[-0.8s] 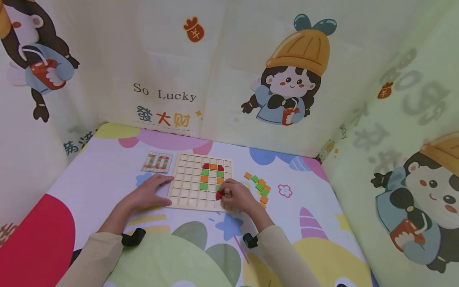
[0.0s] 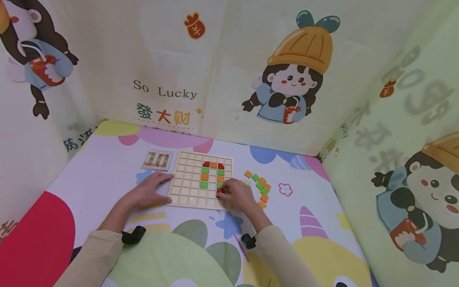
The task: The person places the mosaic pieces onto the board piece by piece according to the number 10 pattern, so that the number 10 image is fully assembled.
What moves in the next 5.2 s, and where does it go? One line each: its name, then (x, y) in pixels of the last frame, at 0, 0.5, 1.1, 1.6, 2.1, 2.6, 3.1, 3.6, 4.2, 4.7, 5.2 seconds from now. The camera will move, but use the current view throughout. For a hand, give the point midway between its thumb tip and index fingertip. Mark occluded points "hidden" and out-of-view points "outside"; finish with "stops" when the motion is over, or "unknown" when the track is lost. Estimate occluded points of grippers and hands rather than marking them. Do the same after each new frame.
red quarter-circle tile: (220, 191) (220, 192) (207, 191) stops
orange square tile: (245, 189) (245, 189) (245, 189) (245, 189) (245, 189) (245, 189) (246, 189) (246, 188) (245, 191) (233, 191) (215, 193)
right hand: (218, 195) (217, 196) (205, 195) (205, 194) (202, 195) (207, 191) (222, 190) (241, 189) (245, 193) (232, 194) (215, 196)

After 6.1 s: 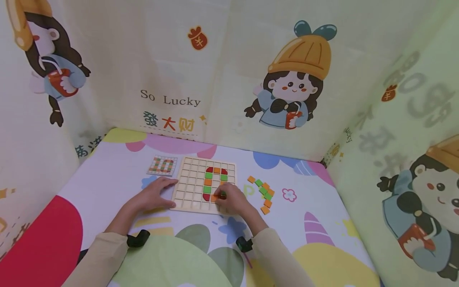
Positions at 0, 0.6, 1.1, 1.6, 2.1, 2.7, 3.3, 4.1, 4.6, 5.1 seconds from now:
orange square tile: (265, 210) (265, 210) (265, 210) (265, 210) (266, 209) (263, 208) (247, 198) (226, 185) (216, 181) (207, 175)
right hand: (212, 201) (220, 199) (238, 202) (257, 207) (266, 212) (264, 211) (247, 202) (226, 189) (215, 183) (205, 176)

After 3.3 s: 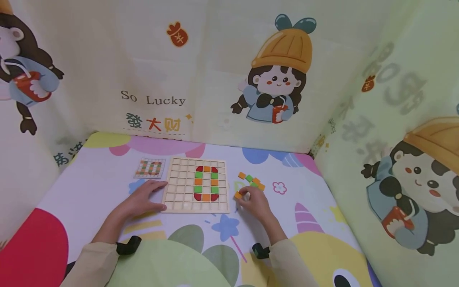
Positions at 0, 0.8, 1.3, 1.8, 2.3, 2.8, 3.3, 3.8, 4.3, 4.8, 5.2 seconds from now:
orange square tile: (238, 195) (216, 184) (206, 180) (196, 175) (188, 172) (182, 171) (178, 169) stops
right hand: (238, 199) (217, 188) (205, 182) (195, 176) (186, 174) (180, 173) (177, 171) (174, 168) (174, 169) (181, 168) (194, 171)

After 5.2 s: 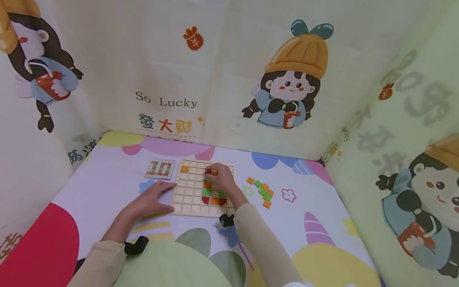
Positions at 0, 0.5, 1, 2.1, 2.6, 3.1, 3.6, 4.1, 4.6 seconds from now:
green square tile: (258, 184) hidden hidden (259, 184) (248, 181) (224, 178) (212, 177) (205, 174) (197, 172)
right hand: (203, 174) (227, 177) (247, 181) (258, 185) (248, 182) (223, 178) (210, 177) (203, 175) (194, 174)

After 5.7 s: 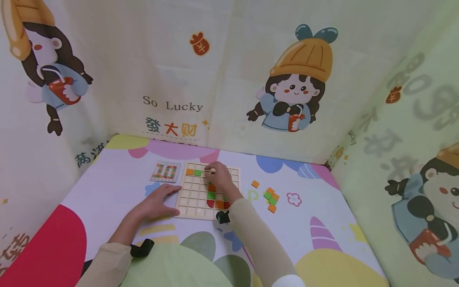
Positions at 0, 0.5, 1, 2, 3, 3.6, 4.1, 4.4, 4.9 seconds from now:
orange square tile: (255, 184) (255, 184) (255, 184) (253, 185) (214, 177) (200, 179) stops
right hand: (203, 173) (222, 175) (250, 180) (252, 187) (212, 179) (197, 181) (193, 180) (193, 179) (204, 178)

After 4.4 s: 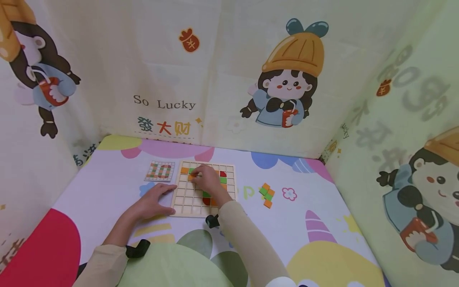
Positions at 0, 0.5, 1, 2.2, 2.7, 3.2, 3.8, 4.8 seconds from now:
green square tile: (263, 191) (263, 191) (263, 191) (263, 191) (264, 191) (260, 192) (246, 188) (209, 187)
right hand: (188, 178) (199, 176) (213, 180) (253, 190) (262, 193) (260, 195) (245, 190) (207, 189)

